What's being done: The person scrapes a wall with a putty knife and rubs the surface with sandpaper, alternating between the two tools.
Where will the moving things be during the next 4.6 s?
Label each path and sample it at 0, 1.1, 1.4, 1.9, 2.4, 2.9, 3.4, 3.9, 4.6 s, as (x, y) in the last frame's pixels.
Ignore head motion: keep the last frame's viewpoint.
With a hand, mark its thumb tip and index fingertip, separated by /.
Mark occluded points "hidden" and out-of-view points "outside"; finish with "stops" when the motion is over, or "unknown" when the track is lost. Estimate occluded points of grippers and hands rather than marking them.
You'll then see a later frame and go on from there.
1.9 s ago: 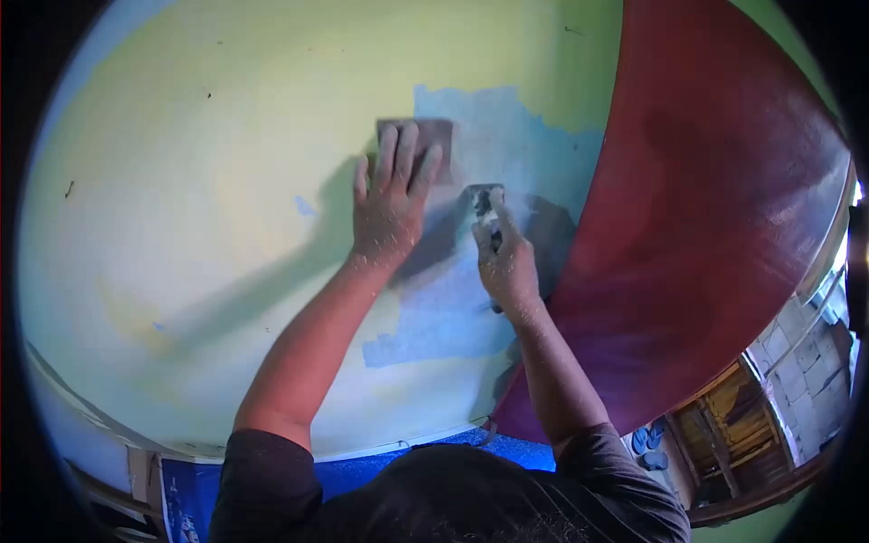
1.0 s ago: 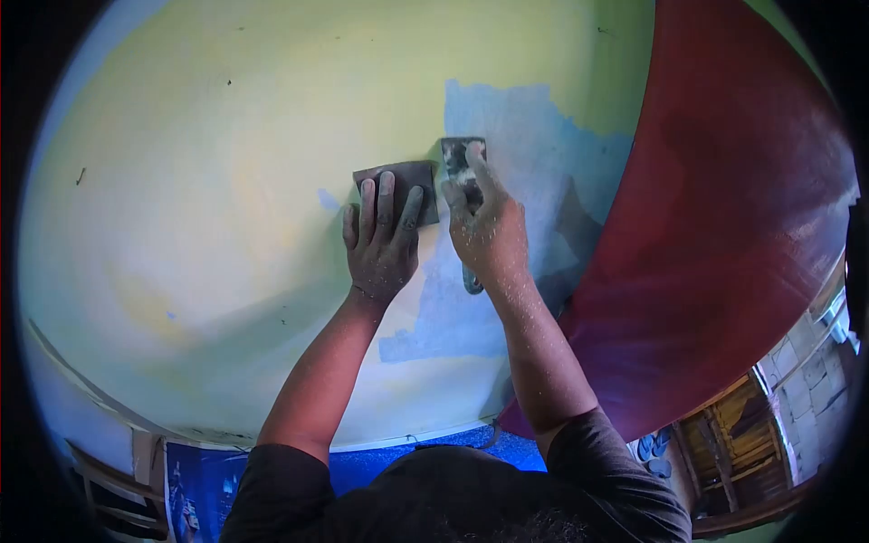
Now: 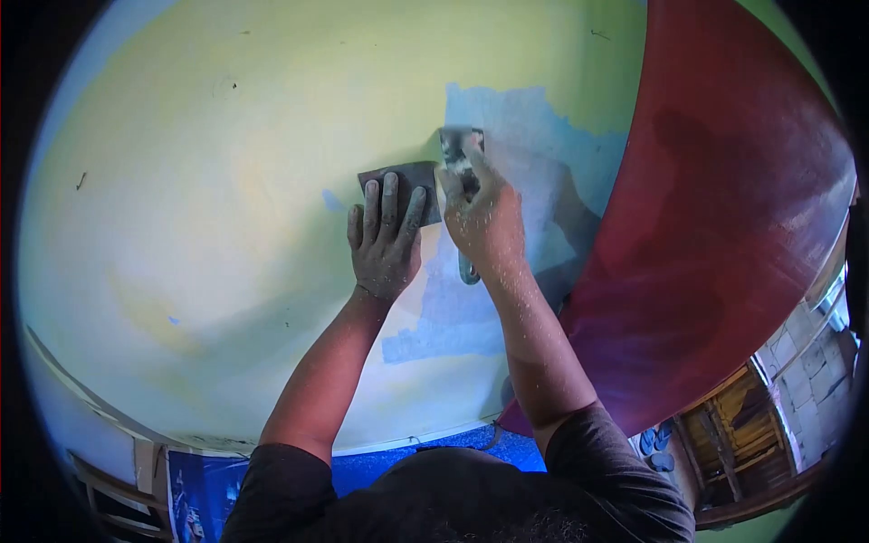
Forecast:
putty knife: (464, 186) (464, 160) (464, 164) (466, 168) (467, 155) (467, 162) (466, 145) (469, 168) (478, 283)
right hand: (452, 177)/(472, 144) (449, 152)/(472, 119) (450, 154)/(472, 121) (452, 158)/(474, 124) (452, 143)/(473, 109) (458, 151)/(474, 116) (454, 134)/(475, 102) (458, 155)/(478, 119) (466, 279)/(496, 240)

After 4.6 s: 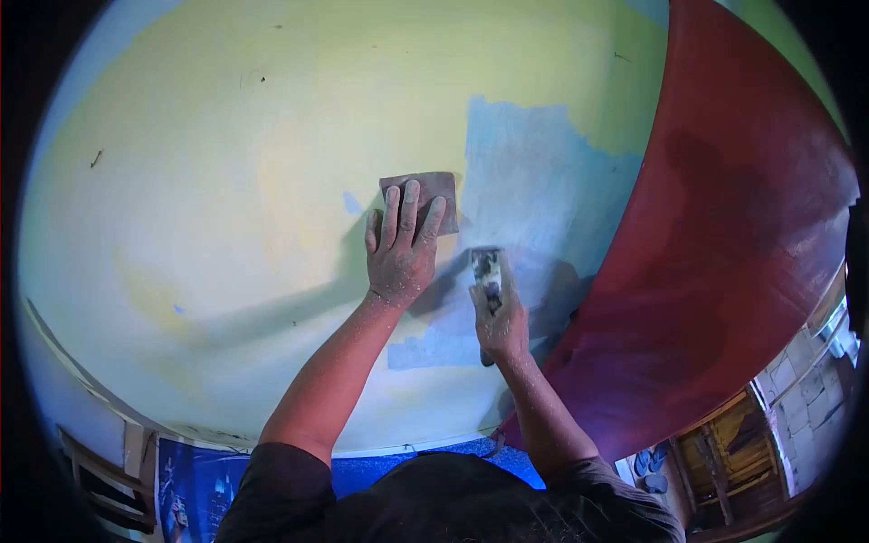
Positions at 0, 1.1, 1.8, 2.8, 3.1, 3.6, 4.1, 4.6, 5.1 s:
brown sandpaper sheet: (418, 205) (376, 243) (353, 208) stops
putty knife: (489, 295) (494, 291) (468, 275) (466, 272) (468, 269) (468, 256) (466, 256) (466, 245) (468, 244)
left hand: (424, 232)/(439, 201) (392, 264)/(390, 232) (377, 231)/(366, 198) stops
right hand: (477, 290)/(509, 254) (481, 288)/(506, 254) (460, 254)/(467, 270) (458, 245)/(463, 261) (458, 243)/(465, 259) (458, 236)/(463, 252) (458, 232)/(462, 248) (458, 221)/(462, 237) (460, 219)/(462, 234)

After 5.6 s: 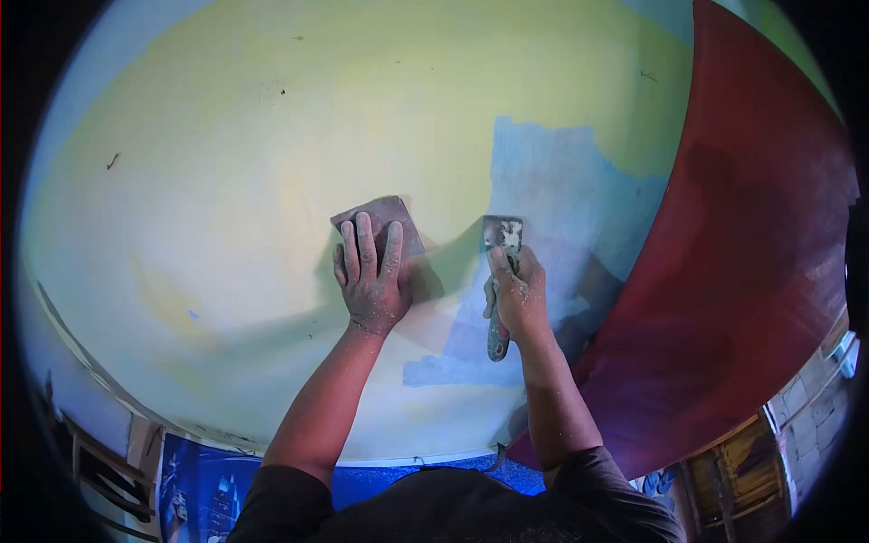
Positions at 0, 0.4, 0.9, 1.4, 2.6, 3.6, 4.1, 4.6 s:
brown sandpaper sheet: (377, 233) (377, 233) (377, 232) (436, 156) (495, 141) (514, 265) (415, 253) (413, 256)
putty knife: (501, 276) (501, 266) (503, 268) (506, 255) (533, 331) (537, 354) (500, 315) (482, 313)
right hand: (494, 249)/(495, 263) (494, 240)/(496, 254) (495, 241)/(495, 254) (498, 229)/(501, 244) (532, 305)/(533, 323) (519, 343)/(535, 340) (496, 291)/(495, 300) (477, 287)/(478, 300)

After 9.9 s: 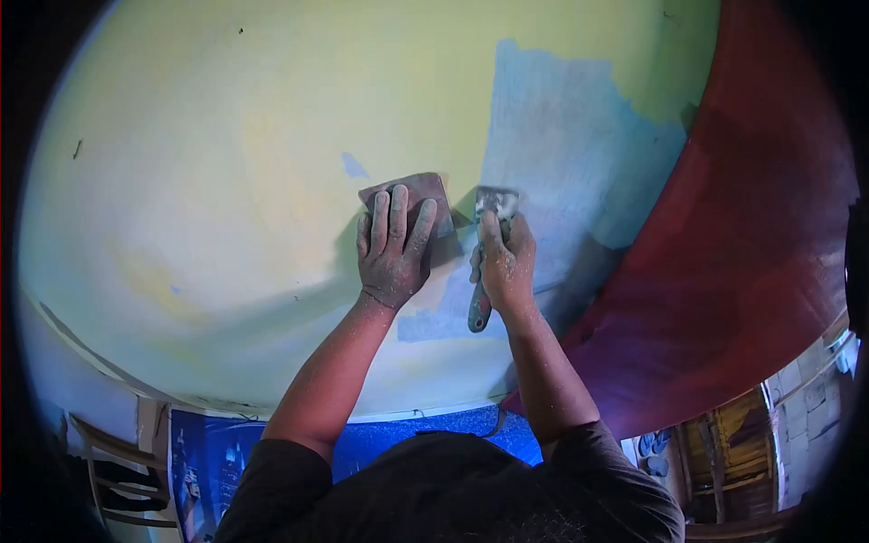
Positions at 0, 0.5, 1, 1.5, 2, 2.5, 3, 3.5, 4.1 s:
brown sandpaper sheet: (406, 210) (407, 209) (536, 108) (558, 121) (491, 212) (429, 114) stops
putty knife: (490, 247) (504, 262) (549, 302) (567, 258) (561, 254) (544, 154) (541, 137) stops
left hand: (414, 235)/(428, 203) (425, 235)/(434, 201) (530, 147)/(561, 106) (552, 161)/(576, 121) (476, 244)/(510, 212) (431, 155)/(459, 103) (440, 151)/(456, 105) stops
right hand: (487, 215)/(488, 234) (499, 229)/(499, 245) (545, 272)/(545, 280) (570, 241)/(596, 199) (560, 233)/(577, 208) (534, 126)/(554, 92) (530, 99)/(551, 79) (529, 93)/(553, 79) (530, 91)/(554, 77)

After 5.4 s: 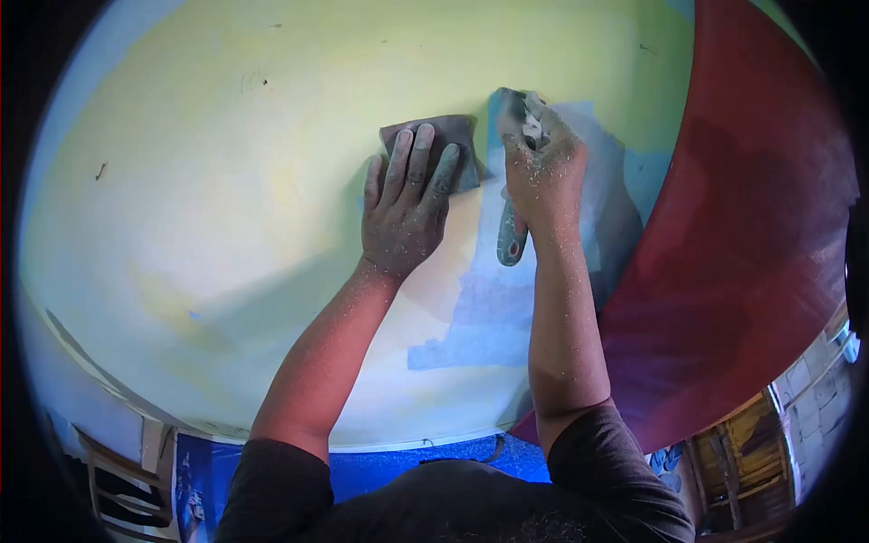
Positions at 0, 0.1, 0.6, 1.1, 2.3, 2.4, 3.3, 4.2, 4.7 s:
brown sandpaper sheet: (429, 157) (429, 157) (429, 156) (429, 156) (444, 196) (464, 167) (502, 124) (470, 155) (440, 216)
putty knife: (517, 160) (517, 167) (513, 161) (511, 165) (507, 300) (509, 296) (508, 309) (513, 240) (504, 242)
right hand: (507, 122)/(531, 106) (504, 132)/(528, 115) (500, 127)/(522, 108) (499, 126)/(523, 102) (493, 284)/(520, 271) (493, 280)/(520, 269) (495, 306)/(515, 280) (504, 237)/(529, 206) (491, 239)/(504, 211)

